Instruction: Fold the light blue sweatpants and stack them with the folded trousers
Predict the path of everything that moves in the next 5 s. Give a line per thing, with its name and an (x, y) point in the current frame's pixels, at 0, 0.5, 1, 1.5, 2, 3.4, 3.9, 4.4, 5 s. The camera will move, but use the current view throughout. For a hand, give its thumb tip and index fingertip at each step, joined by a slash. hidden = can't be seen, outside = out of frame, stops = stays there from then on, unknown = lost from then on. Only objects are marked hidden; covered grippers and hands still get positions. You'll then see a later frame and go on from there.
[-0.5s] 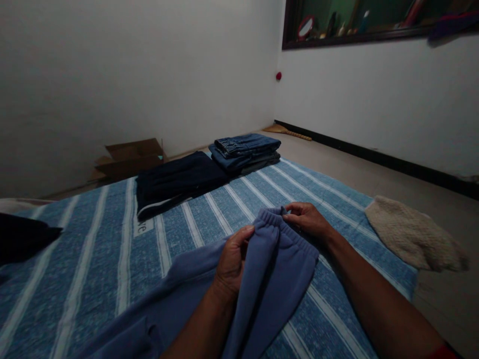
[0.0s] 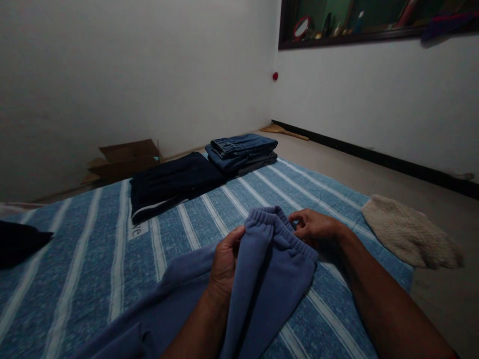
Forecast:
light blue sweatpants: (183, 291) (184, 290) (188, 290) (190, 291) (191, 287) (200, 300) (201, 304) (199, 306) (202, 310)
left hand: (249, 228)/(258, 229) (250, 229)/(259, 232) (259, 233)/(258, 237) (267, 237)/(265, 242) (256, 231)/(262, 235) (302, 285)/(305, 288) (308, 292)/(306, 290) (309, 289)/(306, 294) (309, 296)/(306, 291)
right hand: (290, 240)/(285, 234) (295, 239)/(294, 233) (291, 235)/(296, 236) (292, 233)/(296, 233) (291, 233)/(296, 233) (285, 224)/(297, 229) (285, 231)/(296, 232) (288, 230)/(301, 232) (288, 233)/(299, 236)

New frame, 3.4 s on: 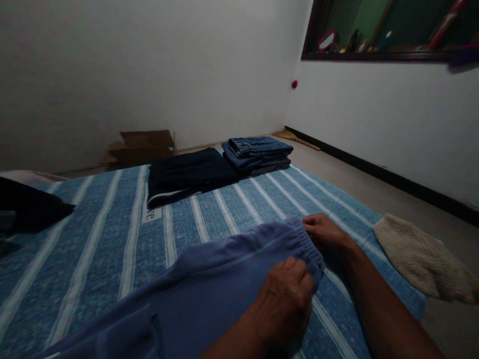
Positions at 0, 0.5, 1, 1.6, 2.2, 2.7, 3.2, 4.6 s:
light blue sweatpants: (206, 291) (206, 294) (205, 296) (205, 301) (210, 308) (221, 307) (223, 311) (202, 358)
left hand: (308, 293)/(311, 296) (314, 301)/(312, 298) (317, 298)/(313, 303) (314, 305)/(311, 299) (318, 296)/(315, 275) (318, 300)/(316, 272) (321, 309)/(310, 273) outside
right hand: (295, 229)/(306, 236) (296, 236)/(306, 238) (299, 235)/(311, 239) (298, 239)/(308, 243) unknown

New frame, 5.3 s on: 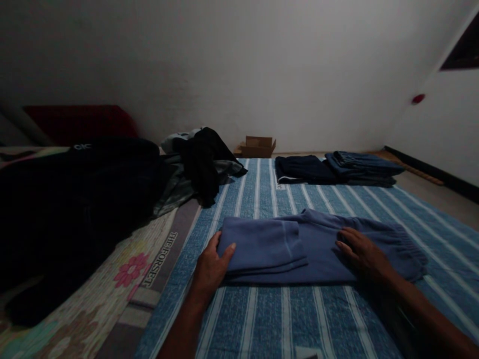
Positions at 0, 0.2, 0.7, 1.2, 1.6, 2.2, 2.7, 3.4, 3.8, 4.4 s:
left hand: (231, 243)/(220, 232) (231, 244)/(220, 232) (232, 245)/(221, 233) (233, 244)/(222, 233) (233, 245)/(222, 233) (233, 245)/(222, 233) (234, 245)/(223, 226) (269, 253)/(263, 230) unknown
right hand: (337, 244)/(334, 234) (317, 238)/(315, 234) (298, 242)/(304, 254) (303, 247)/(312, 258) (303, 249)/(309, 257) (298, 248)/(298, 238) (300, 255)/(300, 252) (267, 266)/(271, 237) (266, 266)/(272, 238) (266, 267)/(277, 237)

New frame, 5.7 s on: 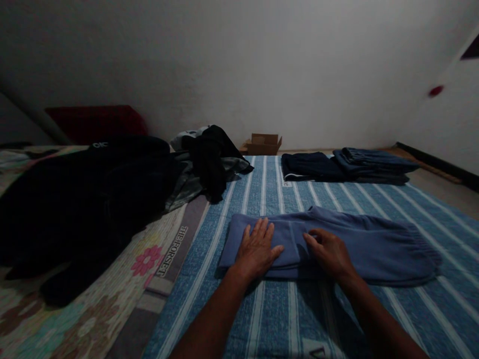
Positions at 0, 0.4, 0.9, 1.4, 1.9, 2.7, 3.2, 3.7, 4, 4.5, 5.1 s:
light blue sweatpants: (323, 244) (324, 244) (322, 242) (321, 241) (318, 240) (320, 242) (322, 242) (320, 241) (318, 239) (316, 235) (317, 233)
right hand: (305, 233)/(306, 233) (300, 235)/(305, 245) (299, 238)/(305, 247) (297, 234)/(301, 239) (297, 235)/(304, 234) (297, 236)/(301, 239) (309, 239)/(315, 243) (308, 240)/(317, 245) (308, 237)/(315, 242) (313, 232)/(316, 232) (279, 252)/(287, 224)

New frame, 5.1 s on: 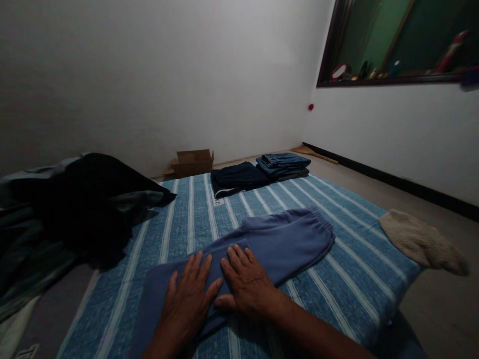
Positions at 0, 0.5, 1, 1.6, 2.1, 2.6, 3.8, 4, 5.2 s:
light blue sweatpants: (254, 254) (263, 263) (263, 266) (266, 269) (267, 269) (265, 270) (238, 273) (237, 265) (232, 265)
left hand: (212, 285)/(214, 265) (205, 303)/(193, 278) outside/(146, 320) outside/(140, 337) outside/(142, 341) outside/(143, 351) outside/(150, 333) outside/(145, 337) outside/(131, 349)
right hand: (212, 306)/(221, 261) (220, 309)/(223, 269) (225, 311)/(228, 272) (227, 310)/(230, 272) (228, 308)/(230, 273) (228, 308)/(230, 274) (144, 278)/(165, 279) (147, 281)/(172, 281) (141, 285)/(157, 287)

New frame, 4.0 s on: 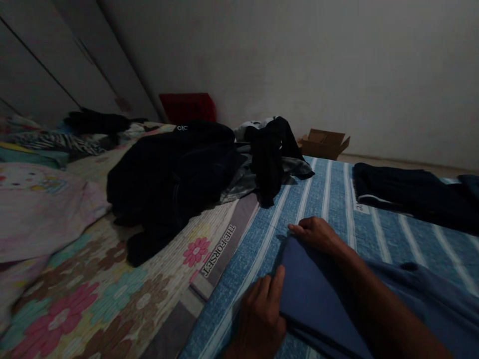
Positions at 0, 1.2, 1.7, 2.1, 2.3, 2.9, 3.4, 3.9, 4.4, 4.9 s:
light blue sweatpants: (408, 309) (412, 308) (410, 308) (412, 309) (411, 309) (414, 310) (417, 313) (419, 311) (420, 315) (446, 341)
left hand: (267, 313)/(283, 268) (268, 305)/(280, 271) (267, 308)/(281, 272) (268, 308)/(282, 272) (268, 309)/(283, 272) (268, 308)/(289, 277) (263, 318)/(288, 297) (331, 302)/(322, 267) (336, 310)/(315, 263) (339, 303)/(315, 258)
right hand: (289, 226)/(304, 241) (291, 228)/(294, 237) (289, 235)/(288, 231) (289, 238)/(289, 229) (287, 239)/(287, 232) (288, 239)/(290, 231) (286, 240)/(290, 234) (286, 239)/(290, 232) (287, 231)/(289, 227) (324, 225)/(324, 225)

